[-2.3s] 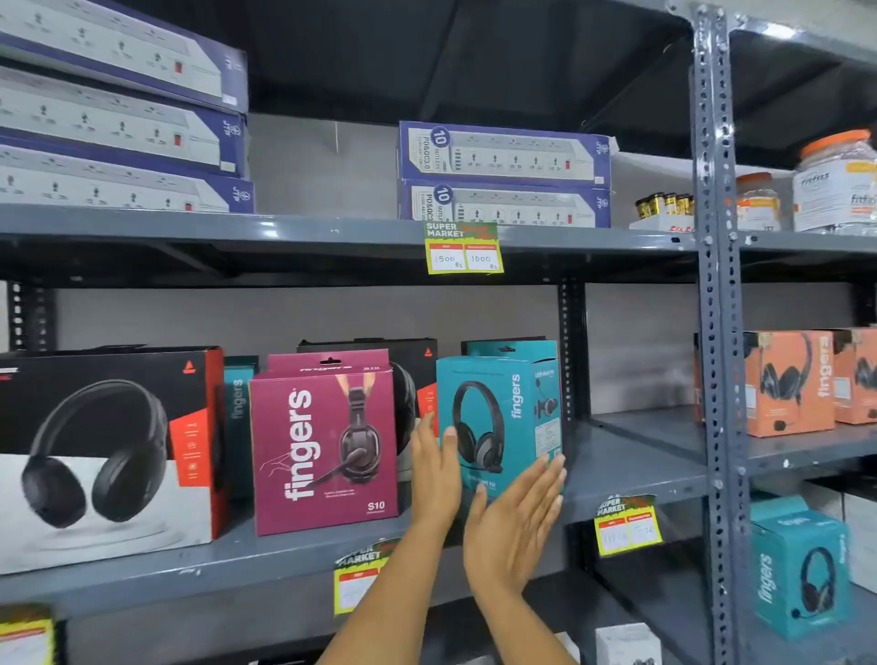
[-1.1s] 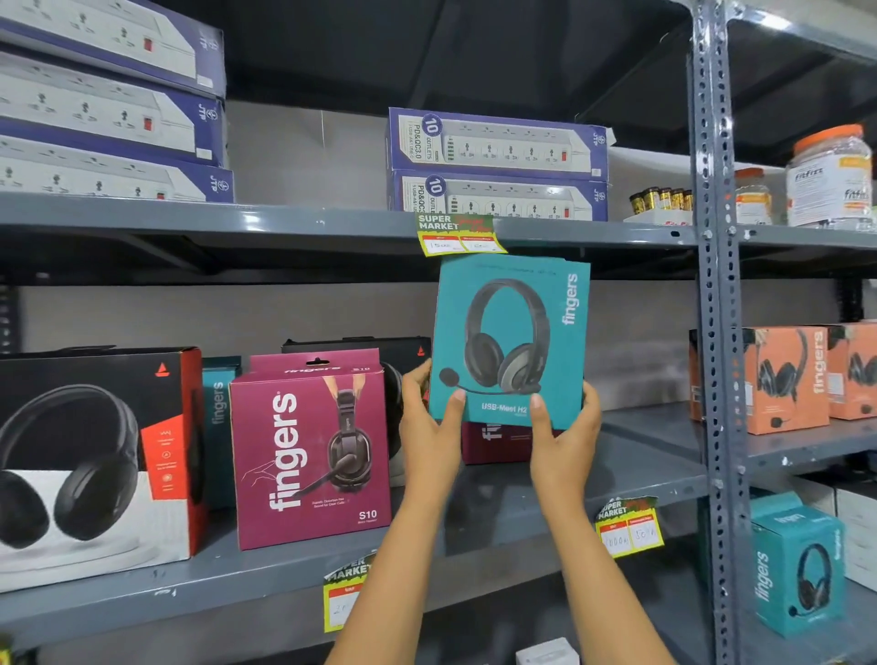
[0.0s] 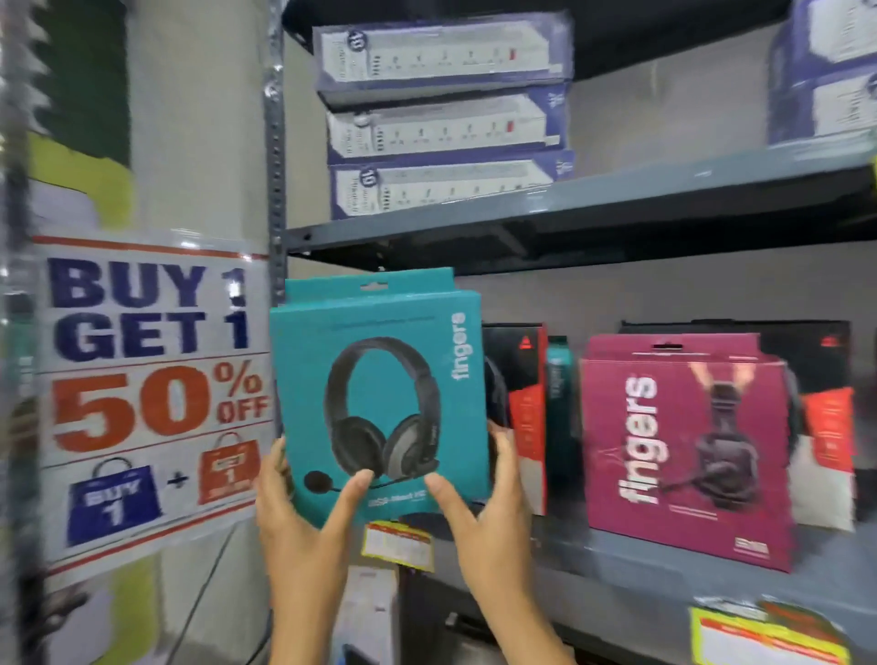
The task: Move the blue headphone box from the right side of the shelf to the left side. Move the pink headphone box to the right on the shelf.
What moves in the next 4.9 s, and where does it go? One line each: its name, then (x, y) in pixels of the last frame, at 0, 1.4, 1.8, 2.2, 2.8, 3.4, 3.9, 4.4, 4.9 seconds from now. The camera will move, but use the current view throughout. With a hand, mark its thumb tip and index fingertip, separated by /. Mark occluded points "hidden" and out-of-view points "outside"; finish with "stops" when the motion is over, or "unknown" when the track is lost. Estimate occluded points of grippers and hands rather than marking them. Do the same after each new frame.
pink Fingers headphone box: (685, 452) (685, 452) (685, 452) (685, 452) (710, 442) (779, 401) (765, 370) outside outside
left hand: (369, 471)/(290, 431) (355, 454)/(325, 424) (338, 463)/(302, 436) (533, 470)/(541, 444) (630, 472)/(610, 437) (680, 423)/(652, 373) (673, 390)/(643, 347) (853, 455)/(802, 388) outside
right hand: (425, 477)/(477, 420) (407, 444)/(421, 433) (398, 459)/(441, 425) (606, 423)/(611, 414) (722, 424)/(828, 432) (830, 396)/outside (814, 359)/(874, 325) outside outside

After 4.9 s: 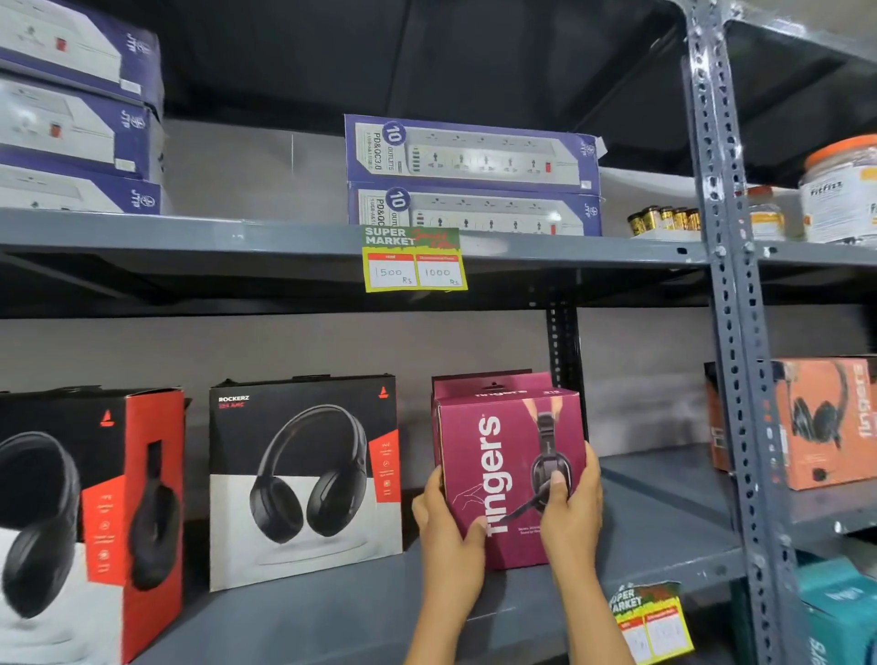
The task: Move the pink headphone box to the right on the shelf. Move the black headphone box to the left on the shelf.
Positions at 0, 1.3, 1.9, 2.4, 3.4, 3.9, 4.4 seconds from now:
black Rockerz headphone box: (75, 528) (52, 520) (65, 490) (64, 463) (305, 495) (279, 502) (279, 502)
left hand: (476, 524)/(446, 464) outside outside outside (234, 514)/(184, 500) (18, 501)/outside outside
right hand: (561, 472)/(590, 444) (109, 511)/(164, 485) (131, 461)/(188, 443) (179, 429)/(202, 427) (397, 477)/(412, 453) (178, 476)/(201, 432) outside

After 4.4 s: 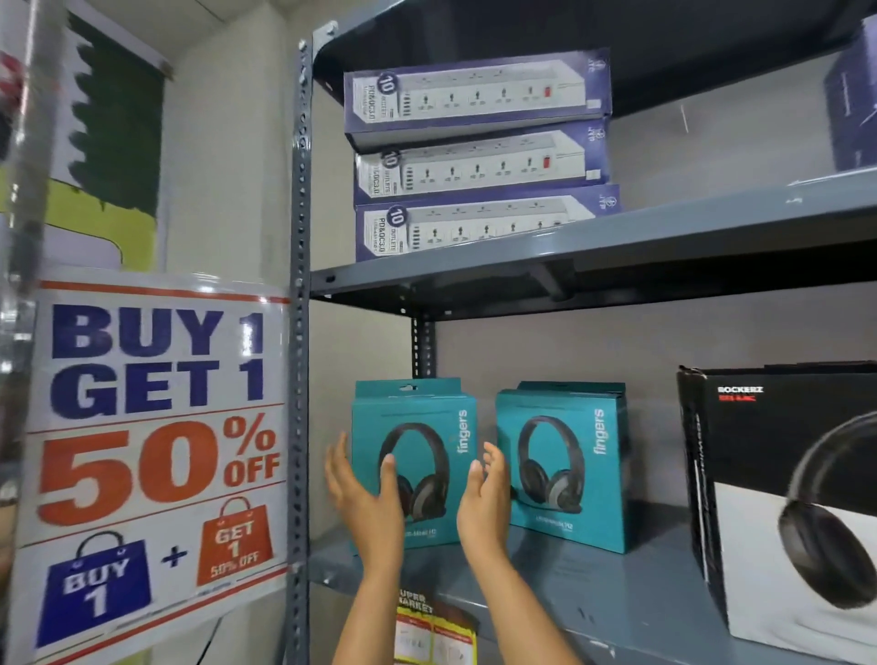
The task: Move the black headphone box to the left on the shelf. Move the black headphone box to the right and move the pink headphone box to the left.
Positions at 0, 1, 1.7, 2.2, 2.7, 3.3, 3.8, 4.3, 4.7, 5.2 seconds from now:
teal Fingers headphone box: (414, 466) (535, 476) (490, 486) (469, 479) stops
black Rockerz headphone box: (802, 510) (802, 510) (802, 510) (802, 510) (864, 514) (811, 499) (754, 503) (774, 507) (770, 510) (784, 513)
teal Fingers headphone box: (563, 463) (606, 451) (568, 444) (578, 463) stops
black Rockerz headphone box: (692, 480) (692, 480) (692, 480) hidden hidden hidden hidden (729, 370) (726, 369) (800, 430)
left hand: (391, 456)/(344, 433) (482, 444)/(513, 470) (431, 459)/(464, 483) (497, 472)/(459, 422) (703, 460)/(701, 458) (677, 454)/(727, 483) (632, 489)/(668, 506) (647, 500)/(689, 522) (648, 498)/(684, 514) (838, 500)/(762, 428)
right hand: (478, 462)/(488, 442) (616, 468)/(573, 482) (570, 476)/(525, 496) (648, 452)/(647, 414) outside outside outside/(864, 539) outside outside outside

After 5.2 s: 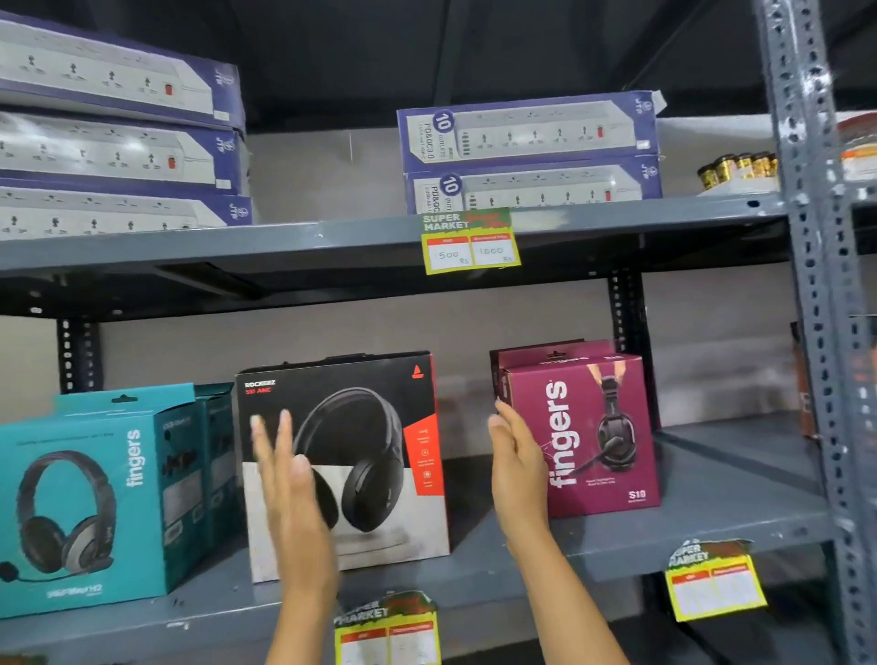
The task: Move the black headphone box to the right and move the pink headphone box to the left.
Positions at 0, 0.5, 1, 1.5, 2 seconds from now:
pink Fingers headphone box: (578, 435) (566, 436) (537, 441) (536, 449) (543, 450)
black Rockerz headphone box: (387, 401) (430, 442) stops
pink Fingers headphone box: (500, 381) (519, 362) (531, 350) stops
left hand: (300, 455)/(283, 410) (501, 404)/(485, 382) (504, 438)/(534, 452) (503, 454)/(530, 463) (503, 447)/(537, 459)
right hand: (494, 420)/(493, 397) (666, 382)/(654, 372) (613, 411)/(588, 432) (616, 420)/(592, 439) (635, 423)/(607, 441)

